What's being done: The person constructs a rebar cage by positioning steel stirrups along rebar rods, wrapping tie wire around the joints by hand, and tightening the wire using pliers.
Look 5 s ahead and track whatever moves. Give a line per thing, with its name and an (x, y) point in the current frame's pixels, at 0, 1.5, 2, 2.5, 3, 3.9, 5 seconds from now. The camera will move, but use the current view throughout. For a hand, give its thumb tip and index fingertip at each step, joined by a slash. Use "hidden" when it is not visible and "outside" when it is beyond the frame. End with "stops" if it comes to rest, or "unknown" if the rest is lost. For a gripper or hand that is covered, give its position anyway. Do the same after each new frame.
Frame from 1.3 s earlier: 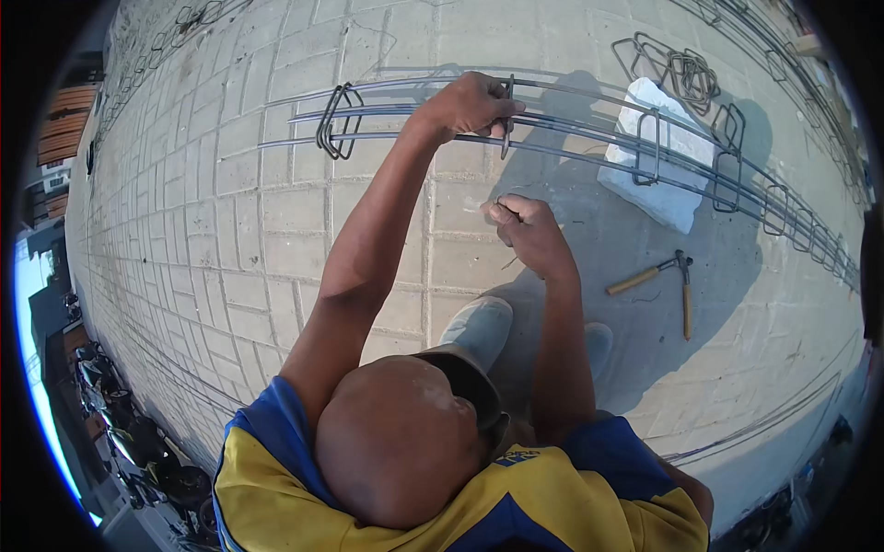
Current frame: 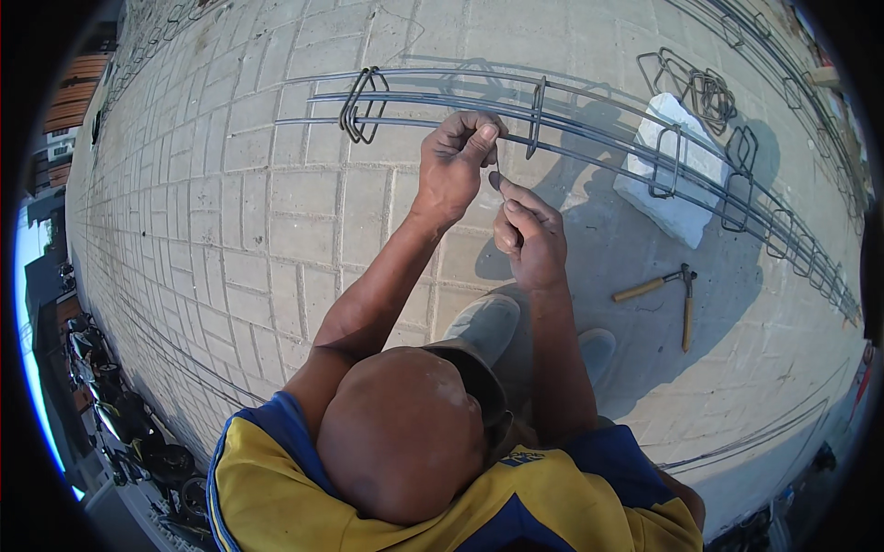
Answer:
pliers with yellow handles: (671, 291) (671, 291) (671, 291) (671, 291) (671, 291) (664, 283) (605, 204)
short thin tie wire: (497, 166) (534, 164) (542, 148) (543, 157) (545, 150) (527, 157) (546, 154)
left hand: (495, 124)/(498, 127) (533, 138)/(530, 137) (536, 140)/(531, 139) (535, 146)/(530, 139) (535, 156)/(531, 148) (526, 152)/(536, 124) (552, 163)/(548, 114)
right hand: (516, 196)/(497, 176) (544, 167)/(543, 160) (567, 170)/(569, 168) (539, 171)/(551, 163) (559, 134)/(574, 138) (679, 308)/(690, 307) (650, 266)/(650, 249)

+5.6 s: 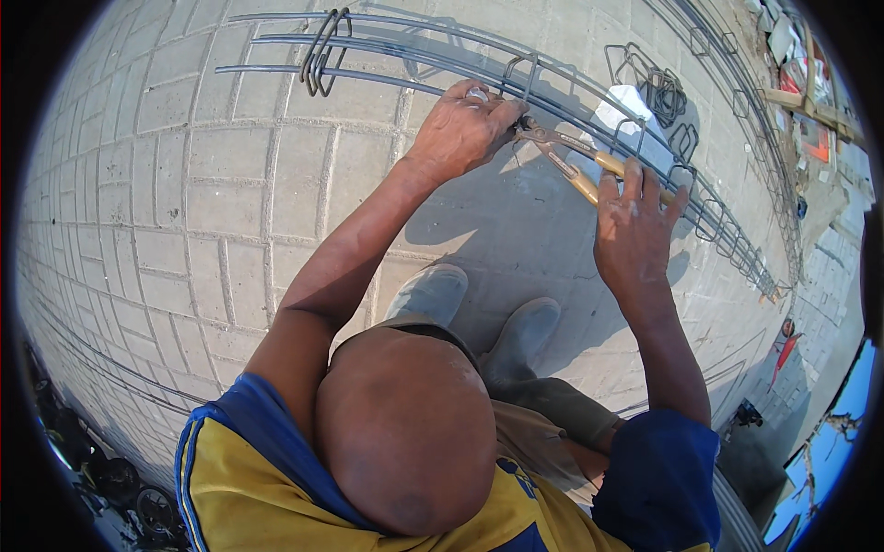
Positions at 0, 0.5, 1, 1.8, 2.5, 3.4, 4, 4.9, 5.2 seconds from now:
pliers with yellow handles: (575, 161) (539, 203) (538, 162) (544, 158) (524, 161) (514, 161) (532, 238) (535, 286) (501, 281)
short thin tie wire: (522, 130) (518, 128) (522, 125) (522, 125) (522, 125) (522, 125) (496, 197) hidden hidden
left hand: (512, 127)/(524, 98) (504, 128)/(522, 104) (565, 220)/(572, 213) (569, 203)/(564, 196) (528, 217)/(522, 214) (520, 205)/(521, 202) (526, 244)/(530, 183) (466, 255)/(456, 254) (598, 327)/(600, 298)
right hand: (618, 199)/(617, 176) (526, 250)/(534, 234) (544, 255)/(561, 238) (573, 228)/(586, 211) (526, 232)/(544, 229) (500, 232)/(511, 226) (551, 290)/(541, 272) (546, 336)/(524, 313) (529, 318)/(518, 296)

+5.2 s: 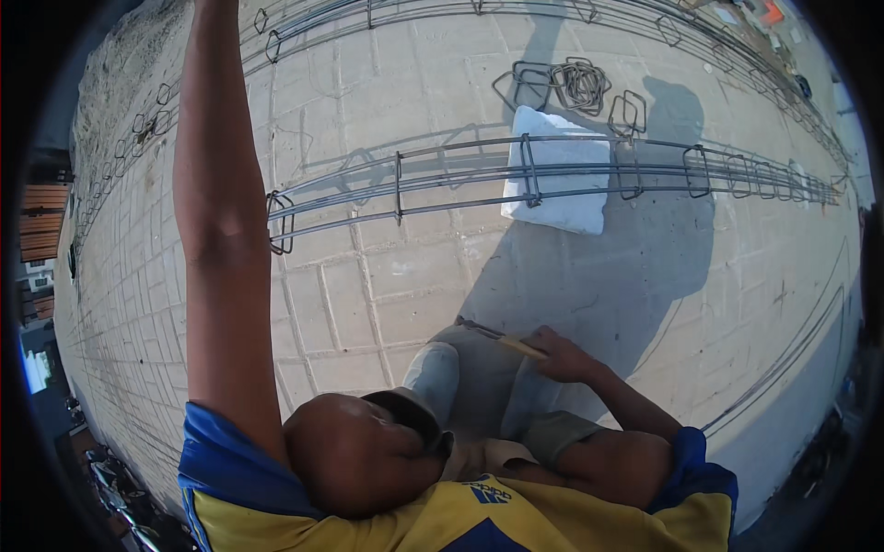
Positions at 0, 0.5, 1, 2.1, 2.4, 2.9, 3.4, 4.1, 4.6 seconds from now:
pliers with yellow handles: (503, 338) (536, 299) stops
thin tie wire piece: (310, 128) (302, 131) (297, 133) (557, 127) (568, 184) (429, 59) (380, 73) (577, 196) (579, 199)
left hand: (359, 329)/(390, 312) (306, 108)/(302, 101) (320, 148)/(309, 150) (507, 108)/(509, 112) (517, 153)/(521, 162) (441, 79)/(455, 91) (371, 69)/(386, 71) (566, 198)/(570, 202) (569, 195)/(574, 200)
right hand: (543, 365)/(529, 348) (596, 331)/(594, 325) unknown

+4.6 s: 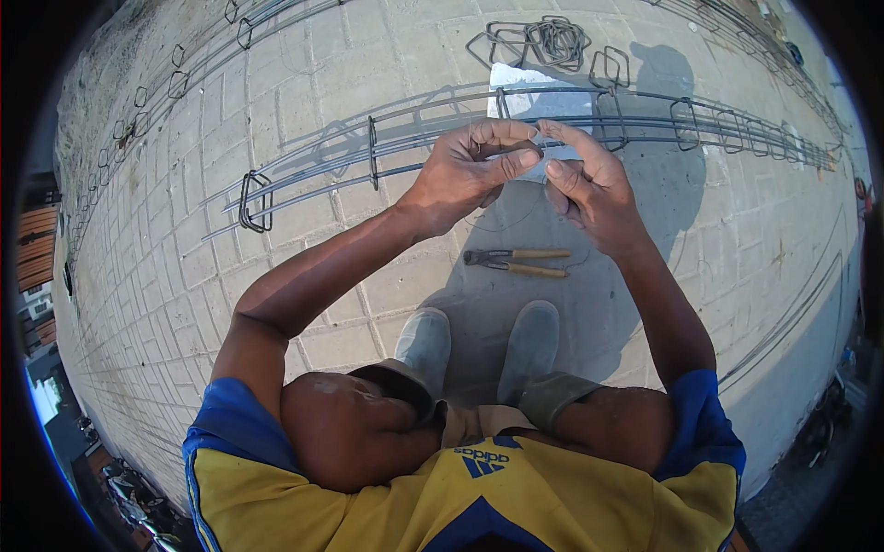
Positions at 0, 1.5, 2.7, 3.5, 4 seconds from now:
thin tie wire piece: (539, 146) (548, 176) (520, 177) hidden hidden
long thin tie wire: hidden hidden hidden (308, 66) (301, 29)
left hand: (529, 144)/(537, 149) (539, 187)/(534, 186) (511, 120)/(543, 125) (310, 70)/(304, 60) (309, 33)/(308, 33)
right hand: (551, 158)/(538, 130) (585, 136)/(580, 143) (493, 185)/(492, 185) (619, 176)/(599, 148) (613, 147)/(601, 128)

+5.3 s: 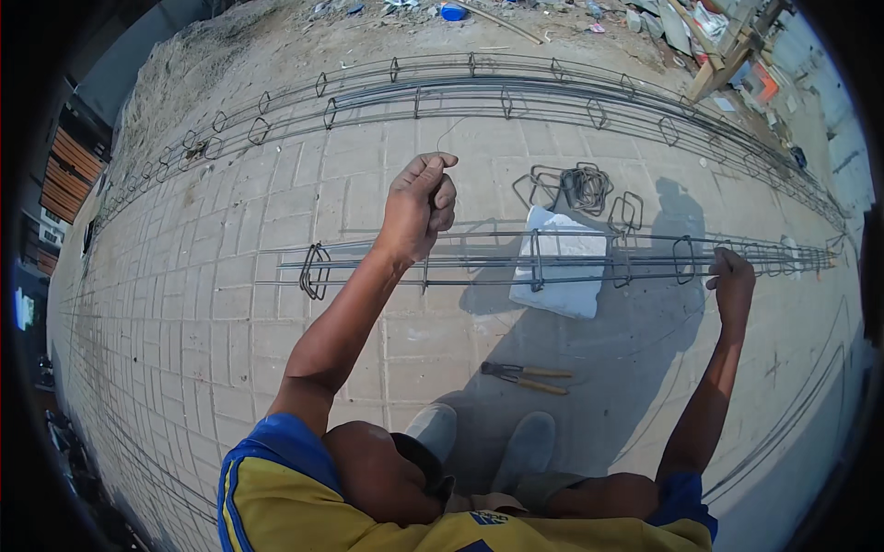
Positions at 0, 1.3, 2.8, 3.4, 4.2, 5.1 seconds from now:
long thin tie wire: (447, 135) (561, 234) (490, 200) (480, 173) (509, 214) (455, 283)
left hand: (431, 154)/(448, 157) (555, 248)/(564, 240) (467, 186)/(483, 183) (350, 100)/(338, 115) (412, 166)/(421, 164) (396, 162)/(404, 162)
right hand: (722, 257)/(716, 252) (567, 240)/(564, 230) (486, 240)/(494, 208) (540, 240)/(532, 236) (589, 241)/(584, 238) (483, 362)/(478, 356)

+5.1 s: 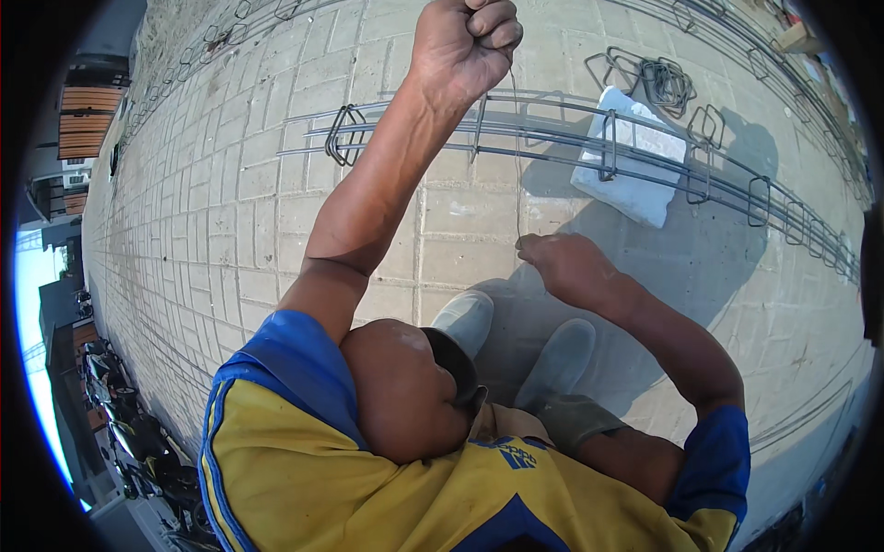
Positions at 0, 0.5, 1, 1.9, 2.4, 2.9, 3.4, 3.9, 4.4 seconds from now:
long thin tie wire: (518, 152) (480, 191) (494, 102) (518, 75) (512, 110) (510, 101) (514, 108) (516, 103) (507, 80)
left hand: (450, 1)/(461, 3) outside (410, 7)/(426, 0) (496, 33)/(509, 43) (504, 85)/(484, 88) (506, 87)/(505, 88) (501, 93)/(498, 97) (508, 87)/(508, 88) (501, 97)/(501, 93)
right hand: (537, 254)/(532, 246) (521, 306)/(518, 292) (575, 203)/(550, 198) (528, 93)/(525, 76) (509, 127)/(513, 132) (509, 111)/(520, 115) (525, 118)/(548, 106) (513, 117)/(522, 115) (518, 70)/(525, 70)

